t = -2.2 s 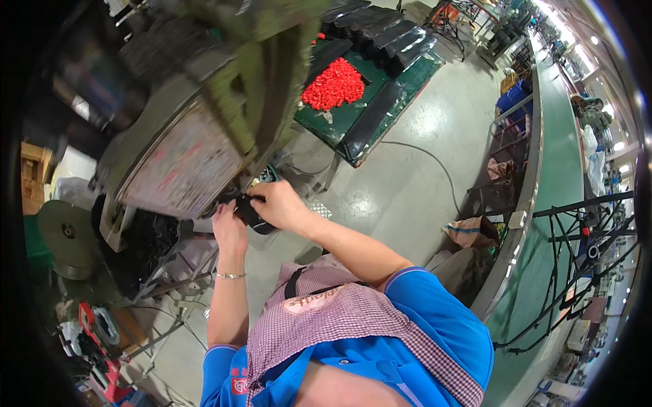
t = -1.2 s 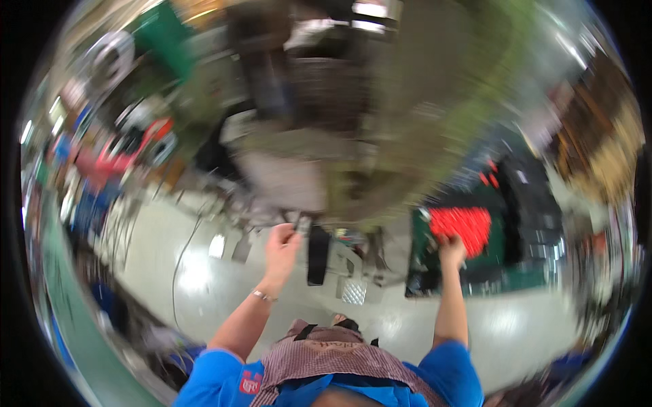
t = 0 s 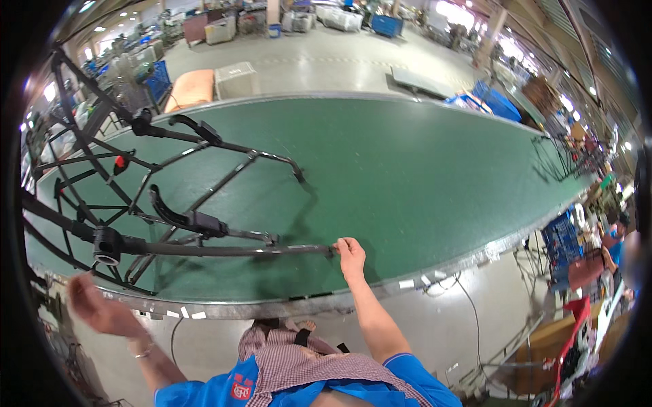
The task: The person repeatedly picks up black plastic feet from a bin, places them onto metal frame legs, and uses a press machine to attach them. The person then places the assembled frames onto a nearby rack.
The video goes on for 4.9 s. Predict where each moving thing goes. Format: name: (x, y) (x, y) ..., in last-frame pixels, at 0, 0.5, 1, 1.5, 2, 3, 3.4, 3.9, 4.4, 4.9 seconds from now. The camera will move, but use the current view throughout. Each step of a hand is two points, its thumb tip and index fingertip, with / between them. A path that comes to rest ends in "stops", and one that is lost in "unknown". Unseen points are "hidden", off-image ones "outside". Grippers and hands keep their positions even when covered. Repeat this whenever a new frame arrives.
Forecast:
black metal stroller frame: (138, 198) (137, 209) (242, 187) (430, 322) outside outside outside outside outside hidden
left hand: (85, 282)/(75, 275) (56, 245)/(62, 251) (82, 174)/(92, 156) (450, 206)/(449, 196) (559, 289)/(557, 283) (528, 357)/(525, 353) (527, 359)/(525, 356) (527, 355)/(524, 353) (527, 359)/(524, 357) (528, 361)/(525, 358)
right hand: (341, 240)/(338, 242) (327, 236)/(325, 241) (498, 276)/(493, 278) outside outside unknown

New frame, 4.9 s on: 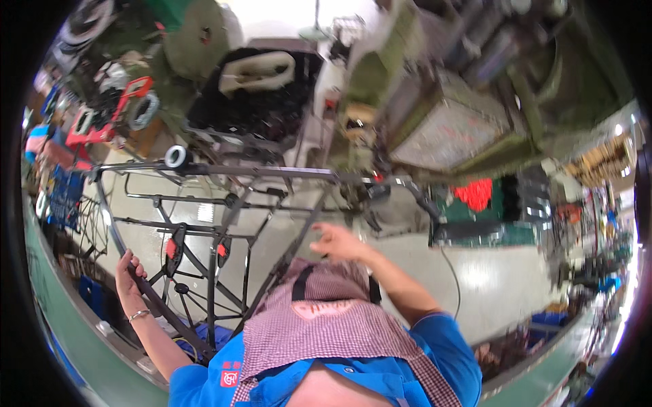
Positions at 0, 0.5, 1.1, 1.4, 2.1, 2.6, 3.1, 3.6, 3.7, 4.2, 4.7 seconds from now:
black metal stroller frame: (219, 229) (206, 254) (168, 286) (143, 257) (170, 243) (135, 208) (128, 208) (134, 203) (137, 199) (140, 186) (121, 169)
long black plastic strip: (351, 193) (338, 230) (327, 257) (266, 231) (181, 187) (135, 177) (142, 156) (161, 123) (160, 126) (154, 147) (174, 150)
small red plastic cap: (377, 178) (387, 211) (320, 256) (171, 92) hidden hidden hidden hidden hidden hidden hidden
left hand: (127, 249)/(130, 255) (136, 286)/(134, 290) (109, 303)/(107, 308) (118, 279)/(120, 286) (103, 198)/(91, 176) (94, 192)/(92, 189) (86, 170)/(85, 167) (110, 127)/(112, 122) (114, 121)/(115, 118) (117, 115)/(118, 111) (106, 121)/(110, 121)
right hand: (313, 246)/(311, 233) (307, 268)/(303, 264) (265, 281)/(259, 278) (163, 242)/(163, 242) (140, 219)/(148, 218) (194, 187)/(200, 183) (200, 215)/(200, 226) (208, 242)/(209, 262) (214, 253)/(216, 270) (209, 250)/(209, 261) (162, 230)/(158, 243)

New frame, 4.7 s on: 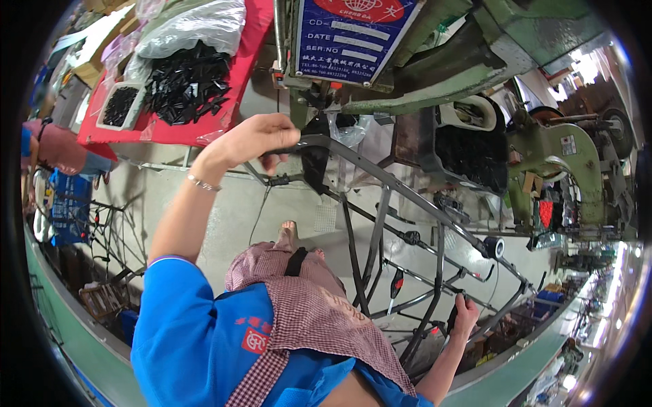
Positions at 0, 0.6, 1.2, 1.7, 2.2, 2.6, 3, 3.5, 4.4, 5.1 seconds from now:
black metal stroller frame: (413, 249) (389, 220) (386, 216) (392, 224) (432, 309) (432, 353) outside hidden (215, 396) (136, 266)
long black plastic strip: (315, 158) (306, 145) (311, 150) (300, 143) hidden hidden hidden hidden hidden hidden
left hand: (294, 135)/(289, 131) (266, 119)/(262, 111) (265, 134)/(258, 118) (265, 128)/(262, 110) (247, 182)/(244, 171) (369, 252)/(382, 238) outside/(536, 385) unknown
right hand: (459, 294)/(461, 308) (457, 277)/(455, 286) (456, 270)/(457, 284) (453, 275)/(451, 289) (396, 283)/(398, 290) (367, 329)/(367, 330) (321, 349)/(327, 348) (268, 343)/(272, 339) (283, 304)/(285, 300) (370, 154)/(373, 143)

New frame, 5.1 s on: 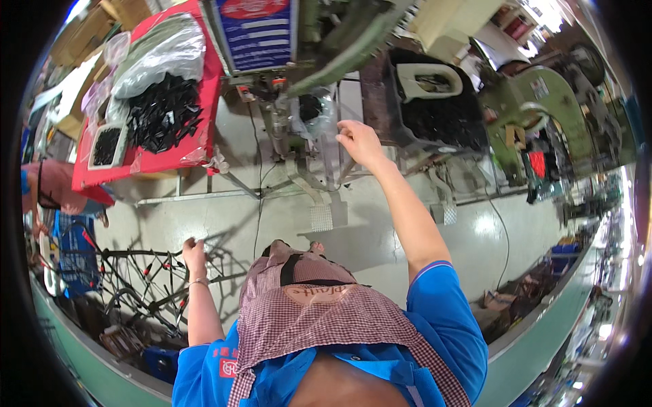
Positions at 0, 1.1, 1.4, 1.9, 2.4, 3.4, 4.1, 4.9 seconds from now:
black metal stroller frame: (143, 280) (94, 183) (94, 183) (94, 183) (94, 183) (94, 183) (94, 183) hidden
small black plastic foot: hidden hidden hidden hidden (272, 124) (287, 128) hidden hidden
left hand: (200, 241)/(194, 238) (163, 132)/(161, 127) (155, 120)/(154, 118) (178, 134)/(179, 133) (260, 117)/(262, 118) (277, 126)/(276, 130) (265, 163)/(266, 164) (401, 155)/(399, 155)
right hand: (340, 138)/(341, 128) (328, 115)/(328, 113) (293, 123)/(296, 128) (313, 94)/(314, 97) (309, 96)/(309, 98) (309, 86)/(308, 86) (306, 96)/(306, 95) (410, 197)/(410, 196)

